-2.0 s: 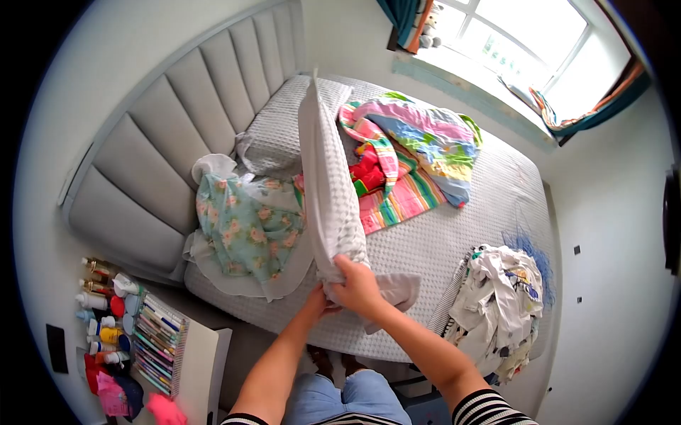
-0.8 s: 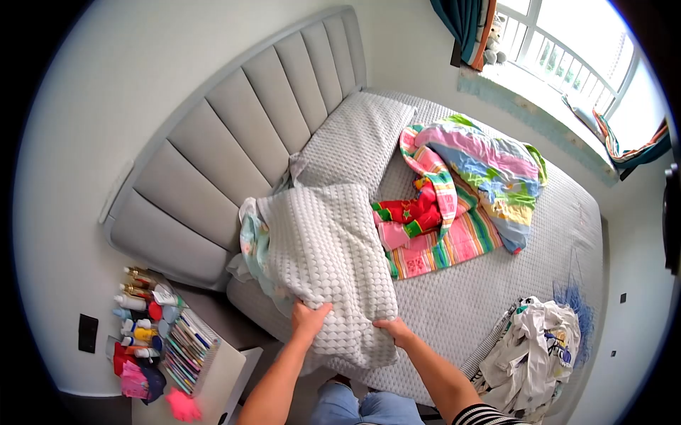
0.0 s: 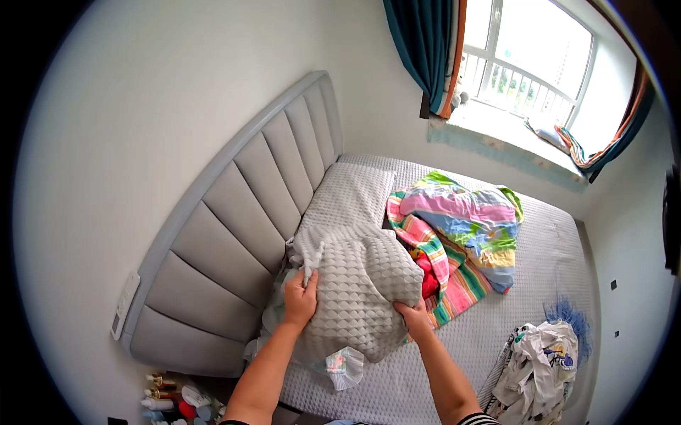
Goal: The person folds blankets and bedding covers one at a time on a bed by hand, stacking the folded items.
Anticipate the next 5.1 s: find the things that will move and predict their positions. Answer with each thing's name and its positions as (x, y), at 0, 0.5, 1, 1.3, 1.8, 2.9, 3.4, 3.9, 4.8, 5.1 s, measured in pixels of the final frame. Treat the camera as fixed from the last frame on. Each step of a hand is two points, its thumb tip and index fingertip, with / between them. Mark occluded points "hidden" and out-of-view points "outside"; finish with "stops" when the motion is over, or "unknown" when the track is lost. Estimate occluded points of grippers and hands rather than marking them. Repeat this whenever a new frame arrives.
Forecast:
gray textured pillow: (354, 292) (361, 227) (336, 220) stops
light blue floral ruffled cover: (272, 319) (272, 319) (272, 319) (272, 319) (311, 326) (303, 324) stops
pink striped blanket with red cartoon panel: (438, 266) (438, 266) (438, 266) (438, 266) (438, 266) (418, 289) (430, 288) (471, 316) (425, 326) (419, 321)
left hand: (316, 272)/(316, 271) (331, 183)/(330, 185) (326, 271)/(317, 255) (336, 281)/(328, 261) (319, 340)/(329, 319) (358, 337)/(365, 320) (421, 339)/(415, 324) (486, 351)/(482, 352) (402, 368)/(391, 347) (439, 363)/(427, 341)
right hand: (396, 304)/(400, 287) (392, 239)/(400, 228) (357, 267)/(372, 259) (345, 262)/(350, 250) (344, 332)/(350, 314) (395, 316)/(402, 314) (434, 339)/(442, 331) (512, 361)/(516, 342) (425, 381)/(429, 366) (443, 362)/(451, 351)

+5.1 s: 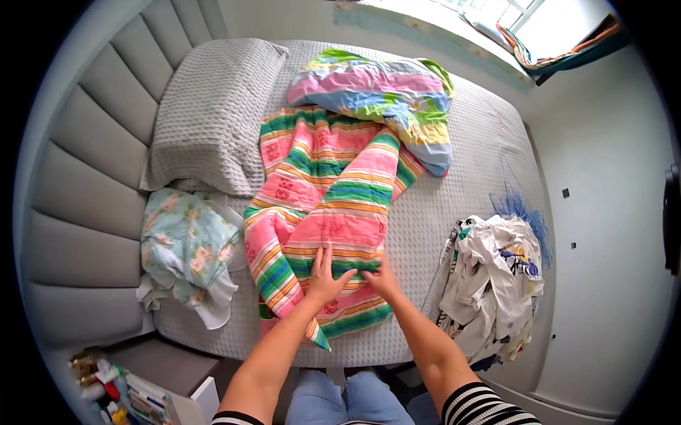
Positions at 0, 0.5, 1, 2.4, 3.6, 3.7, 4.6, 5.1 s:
pink striped blanket with red cartoon panel: (325, 218) (304, 209) (352, 213) (384, 252) (227, 245) (227, 244) (190, 245) (162, 240)
left hand: (352, 274)/(327, 243) (264, 245)/(262, 221) (313, 250)/(313, 218) (277, 247)/(255, 238) (252, 279)/(249, 271) (245, 278)/(240, 270) (213, 283)/(214, 281) (182, 282)/(182, 275)
right hand: (362, 271)/(372, 255) (335, 249)/(344, 243) (381, 261)/(384, 247) (358, 292)/(351, 263) (248, 263)/(255, 246) (246, 252)/(253, 243) (212, 250)/(221, 227) (175, 231)/(166, 202)

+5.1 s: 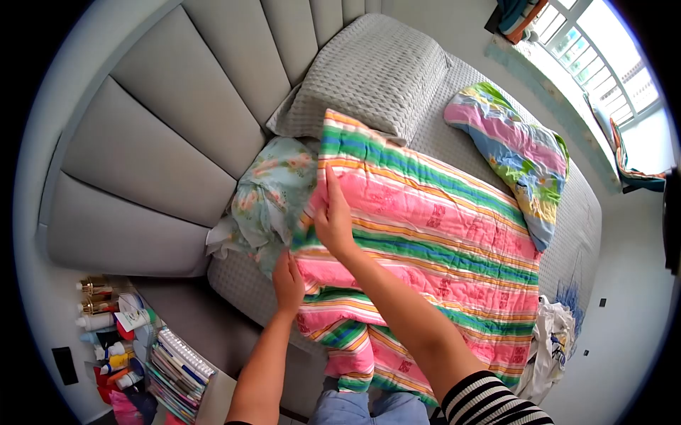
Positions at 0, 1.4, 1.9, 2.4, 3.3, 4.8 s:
pink striped blanket with red cartoon panel: (420, 255) (443, 290) (459, 301) (458, 294) (444, 301) (412, 424)
left hand: (292, 257)/(293, 248) (419, 339)/(428, 323) (450, 342)/(457, 337) (458, 343)/(462, 340) (405, 365)/(400, 348) outside
right hand: (322, 204)/(328, 167) (477, 347)/(476, 336) (480, 362)/(491, 342) (504, 346)/(505, 341) (437, 364)/(442, 342) outside/(401, 424)

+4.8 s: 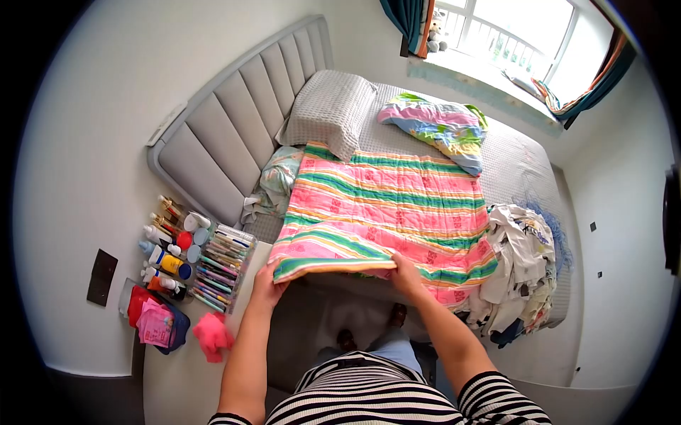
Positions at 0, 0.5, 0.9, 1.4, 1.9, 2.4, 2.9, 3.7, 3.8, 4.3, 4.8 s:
pink striped blanket with red cartoon panel: (383, 218) (388, 196) (386, 174) (370, 170) (362, 174) (354, 174) (342, 188) (389, 197) (394, 194) (399, 188) (406, 181)
left hand: (277, 258)/(283, 256) (279, 205)/(281, 199) (305, 168)/(305, 167) (308, 153)/(306, 153) (316, 165)/(302, 150) (307, 181)/(296, 176) (319, 191)/(312, 170) (395, 207)/(391, 209) (403, 194)/(401, 195) (413, 185)/(410, 170) (412, 162)/(411, 161)
right hand: (389, 266)/(392, 261) (426, 220)/(426, 219) (414, 166)/(413, 164) (390, 146)/(390, 146) (349, 185)/(358, 169) (337, 185)/(346, 169) (346, 215)/(349, 195) (443, 218)/(442, 214) (448, 212)/(449, 211) (445, 199)/(448, 183) (452, 184)/(452, 175)

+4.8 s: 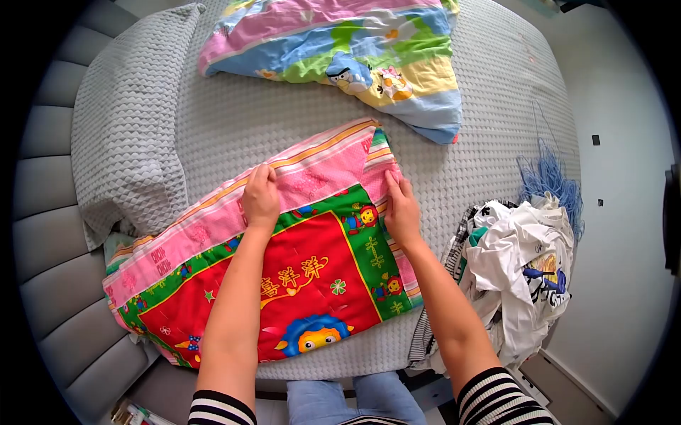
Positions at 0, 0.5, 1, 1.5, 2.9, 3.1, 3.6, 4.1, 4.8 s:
pink striped blanket with red cartoon panel: (271, 255) (276, 244) (291, 257) (349, 286) (250, 308) (229, 334) (314, 307) (335, 300) (336, 298)
left hand: (277, 176)/(273, 174) (286, 166)/(280, 152) (349, 269)/(346, 240) (391, 294)/(392, 269) (194, 347)/(185, 345) (199, 364)/(192, 356) (264, 343)/(224, 324) (267, 331)/(229, 319) (279, 344)/(252, 329)
right hand: (392, 196)/(389, 172) (395, 186)/(392, 162) (401, 259)/(408, 230) (474, 291)/(479, 272) (204, 349)/(204, 330) (177, 361)/(184, 334) (321, 307)/(324, 285) (331, 339)/(339, 316) (339, 315)/(341, 303)

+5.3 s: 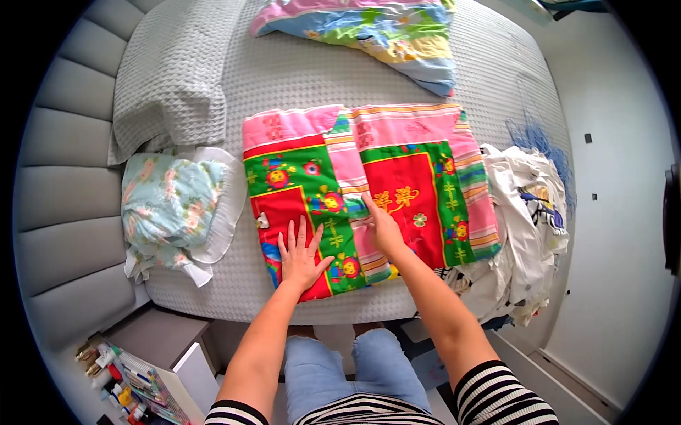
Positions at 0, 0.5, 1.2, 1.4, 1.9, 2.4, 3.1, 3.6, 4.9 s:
pink striped blanket with red cartoon panel: (364, 197) (382, 193) (329, 189) (305, 203) (311, 204) (304, 207) (206, 152) (149, 50) (162, 49)
left hand: (331, 259)/(322, 225) (392, 252)/(382, 217) (261, 219)/(279, 207) (261, 246)/(253, 236) (281, 243)/(257, 231) (264, 240)/(251, 227) (154, 203)/(143, 193) (114, 89)/(103, 68) (302, 138)/(290, 99)
right hand: (371, 226)/(367, 195) (463, 242)/(489, 223) (308, 278)/(300, 230) (273, 296)/(260, 264) (344, 235)/(372, 201) (347, 233)/(354, 203) (230, 184)/(246, 144) (145, 85)/(167, 42) (380, 57)/(382, 69)

